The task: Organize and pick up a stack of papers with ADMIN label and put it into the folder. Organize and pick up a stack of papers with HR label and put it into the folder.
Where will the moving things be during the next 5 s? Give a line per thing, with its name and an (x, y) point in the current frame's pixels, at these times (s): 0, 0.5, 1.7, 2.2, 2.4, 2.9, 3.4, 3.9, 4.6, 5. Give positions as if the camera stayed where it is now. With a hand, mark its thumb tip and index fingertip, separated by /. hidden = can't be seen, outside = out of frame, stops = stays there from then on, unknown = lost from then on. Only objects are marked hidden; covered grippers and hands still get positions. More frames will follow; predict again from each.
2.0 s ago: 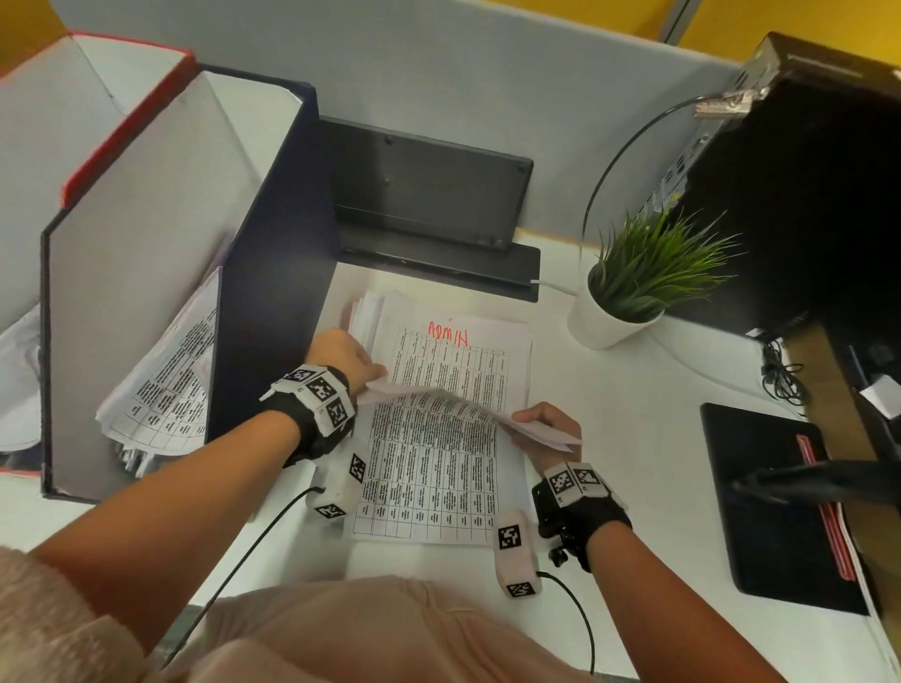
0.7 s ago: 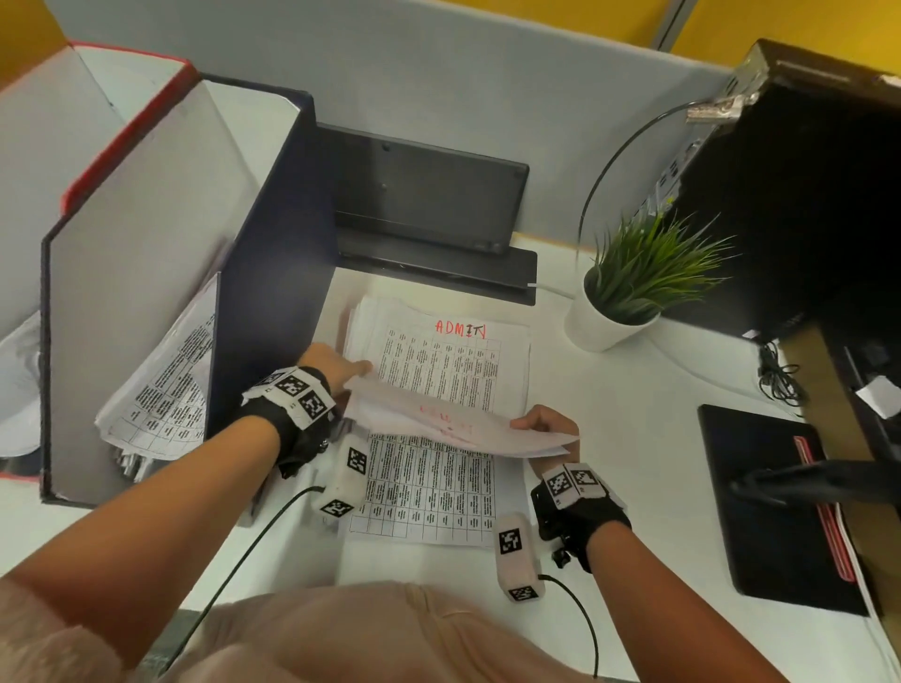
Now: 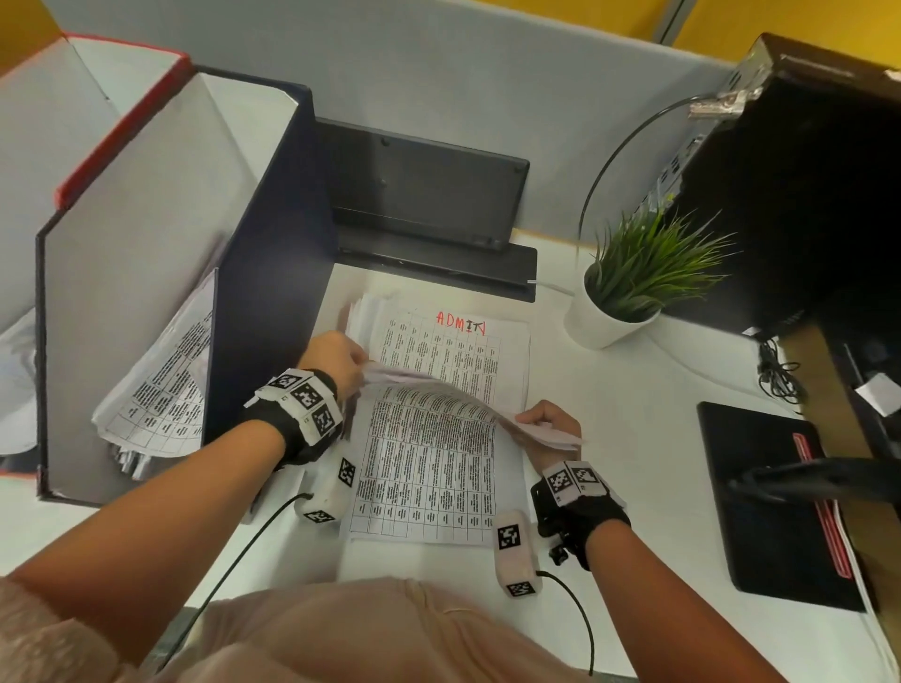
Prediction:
ADMIN paper stack with bold table print: (434, 430) (442, 424) (474, 288) (451, 318) (444, 305) (257, 181) (116, 228) (193, 338) (165, 371) (165, 371)
left hand: (365, 371)/(368, 379) (372, 363)/(382, 365) (410, 288)/(405, 252) (403, 333)/(396, 307) (399, 340)/(391, 319) (264, 221)/(206, 217) (141, 262)/(84, 217) (199, 341)/(186, 301) (407, 272)/(428, 261) (376, 381)/(361, 373)
right hand: (509, 427)/(517, 426) (501, 417)/(531, 397) (533, 286)/(561, 265) (484, 352)/(503, 326) (493, 346)/(505, 323) (474, 339)/(486, 314) (488, 434)/(528, 397) stops

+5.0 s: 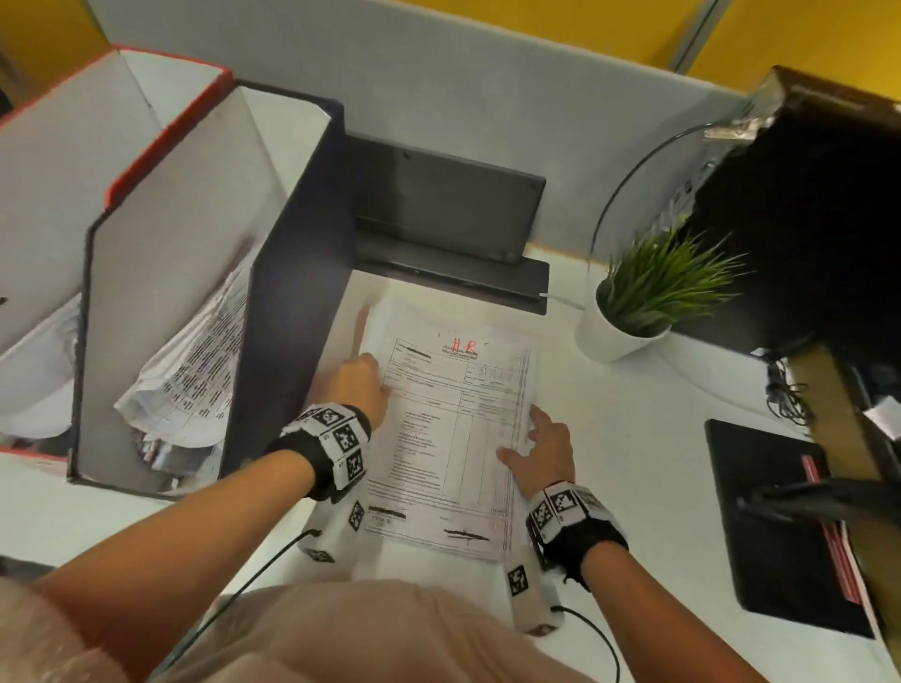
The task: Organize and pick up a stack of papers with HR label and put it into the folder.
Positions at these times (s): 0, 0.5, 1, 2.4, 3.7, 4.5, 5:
left hand: (389, 384)/(375, 376) (389, 384)/(375, 407) (379, 382)/(389, 386) (404, 376)/(394, 363) (409, 373)/(389, 374) (384, 368)/(403, 370) (401, 346)/(396, 359)
right hand: (498, 447)/(531, 405) (502, 441)/(508, 392) (504, 423)/(548, 385) (501, 417)/(515, 414) (527, 442)/(526, 432) (503, 427)/(545, 403) (528, 443)/(532, 442)

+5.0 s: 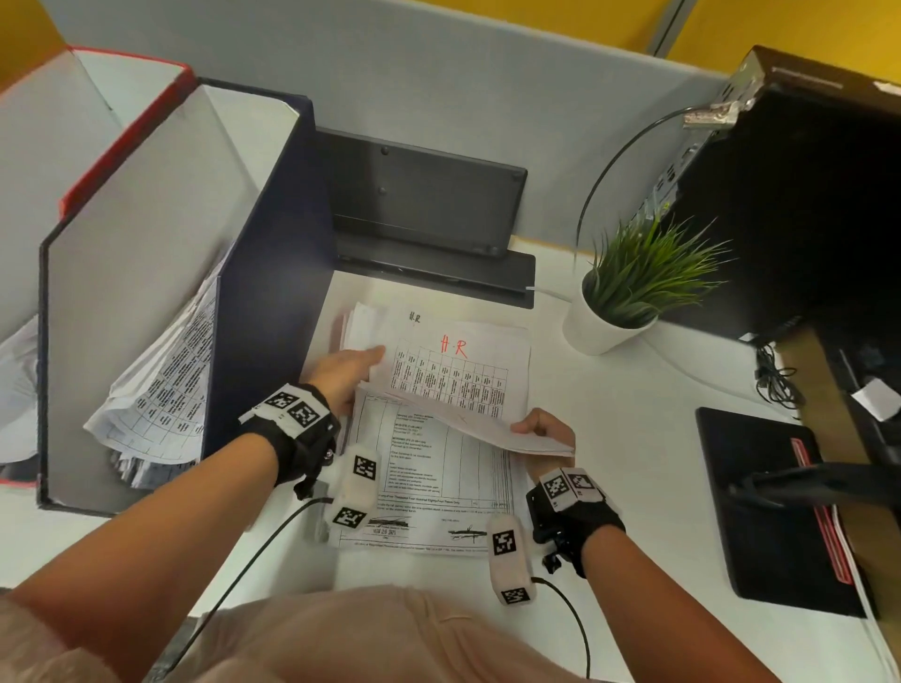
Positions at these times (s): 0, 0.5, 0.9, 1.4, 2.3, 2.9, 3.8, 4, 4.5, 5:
HR paper stack with signed form on top: (439, 437) (441, 437) (441, 438) (442, 440) (442, 437) (439, 435) (469, 340) (469, 322) (448, 284) (17, 152)
left hand: (385, 348)/(382, 361) (385, 368)/(392, 356) (378, 376)/(390, 375) (372, 381)/(349, 387) (366, 370)/(387, 368) (363, 347)/(378, 358) (416, 329)/(404, 295) (404, 318)/(403, 304) (388, 325)/(377, 308) outside
right hand: (519, 440)/(521, 440) (501, 425)/(516, 433) (496, 419)/(507, 411) (516, 436)/(523, 434) (534, 436)/(539, 428) (492, 408)/(504, 415) (513, 318)/(533, 296) (511, 318)/(536, 299) (486, 321)/(513, 305) (454, 378)/(480, 340)

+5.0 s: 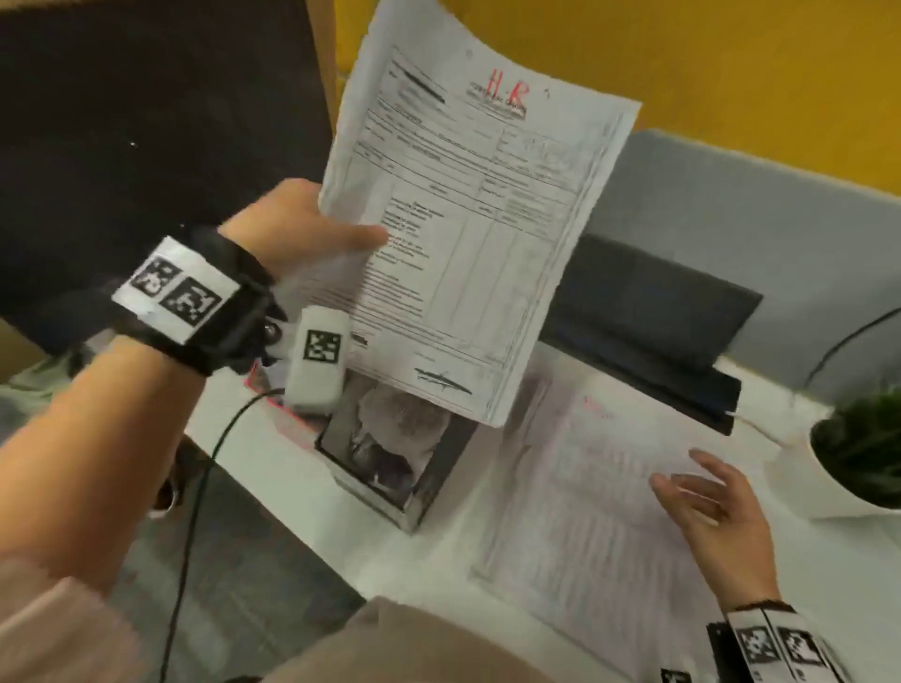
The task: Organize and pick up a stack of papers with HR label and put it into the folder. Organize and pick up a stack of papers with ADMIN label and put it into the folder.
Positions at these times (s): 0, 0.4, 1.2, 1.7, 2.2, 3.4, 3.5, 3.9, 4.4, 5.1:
HR paper stack with signed form on top: (458, 225) (346, 250) (318, 373) stops
ADMIN paper stack with faint table print: (605, 521) (605, 521) (605, 521) (605, 521) (605, 521) (625, 520) (620, 521) (622, 530) stops
left hand: (388, 227)/(363, 214) (322, 274)/(294, 250) (370, 258)/(379, 238) (610, 374)/(625, 373) (556, 466)/(526, 463) (559, 444)/(545, 458) (561, 444)/(549, 459) (549, 442)/(562, 453) (565, 436)/(553, 443) (552, 423)/(563, 421)
right hand: (652, 478)/(687, 450) (631, 558)/(680, 525) (631, 569)/(682, 531) (631, 563)/(681, 526) (624, 566)/(679, 531) (615, 556)/(667, 512) (626, 548)/(686, 513) (656, 533)/(716, 523) (685, 572)/(691, 562) (662, 549)/(684, 557)

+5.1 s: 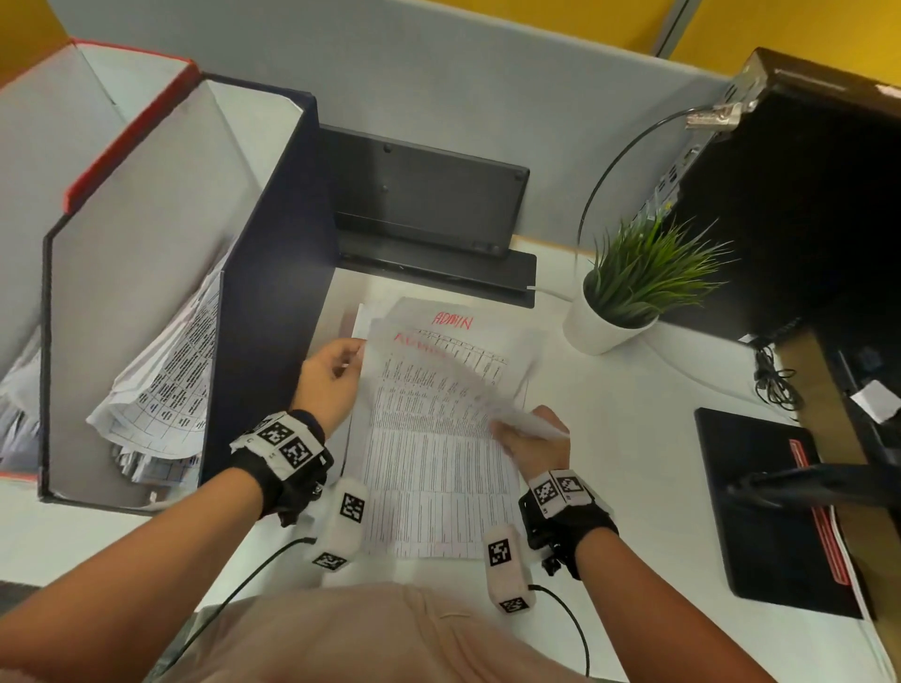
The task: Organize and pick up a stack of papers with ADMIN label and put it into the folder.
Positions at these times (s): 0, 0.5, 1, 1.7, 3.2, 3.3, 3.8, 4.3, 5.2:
ADMIN paper stack with faint table print: (439, 437) (436, 444) (436, 443) (440, 448) (450, 450) (450, 450) (450, 426) (489, 312) (456, 307)
left hand: (362, 355)/(373, 349) (362, 361)/(364, 378) (382, 388)/(368, 396) (352, 392)/(363, 396) (377, 382)/(401, 375) (375, 382)/(396, 393) (351, 314)/(401, 362) (419, 326)/(419, 290) (406, 346)/(397, 324)
right hand: (493, 428)/(510, 427) (510, 442)/(525, 443) (513, 436)/(524, 436) (493, 422)/(515, 409) (502, 429)/(544, 390) (501, 425)/(528, 399) (501, 399)/(530, 400) (546, 312)/(569, 290) (490, 347)/(515, 323)

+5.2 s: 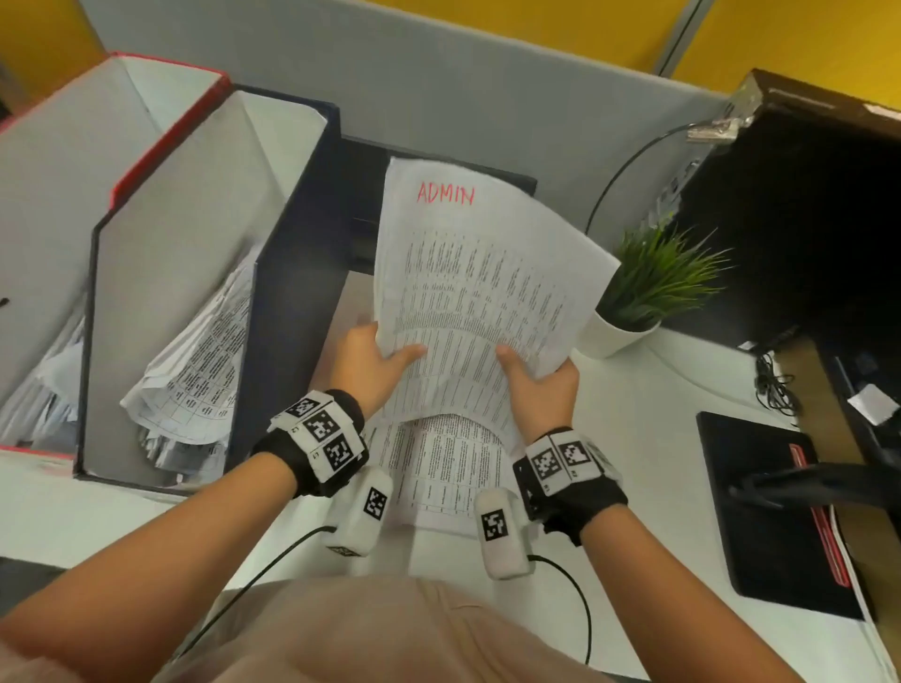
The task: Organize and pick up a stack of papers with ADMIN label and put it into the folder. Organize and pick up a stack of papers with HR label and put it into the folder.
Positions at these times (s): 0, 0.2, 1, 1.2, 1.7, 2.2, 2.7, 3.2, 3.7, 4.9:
ADMIN paper stack with faint table print: (472, 303) (481, 252) (170, 256) (208, 286) (204, 351) stops
HR paper stack with dense table print: (443, 465) (443, 465) (443, 465) (443, 465) (443, 465) (443, 465) (443, 465) (448, 418) (449, 426) (461, 415)
left hand: (421, 342)/(412, 322) (415, 297)/(409, 281) (172, 278)/(130, 225) (207, 307)/(198, 285) (217, 253)/(216, 220) (396, 314)/(404, 308) (410, 377)/(385, 384) (397, 358)/(402, 343) (372, 354)/(387, 361) (397, 354)/(401, 344)
right hand: (501, 344)/(525, 322) (507, 307)/(538, 282) (491, 452)/(521, 412) (491, 451)/(522, 410) (491, 453)/(522, 411) (489, 452)/(520, 409) (481, 455)/(516, 409) (482, 447)/(520, 393) (524, 438)/(525, 427) (513, 421)/(539, 413)

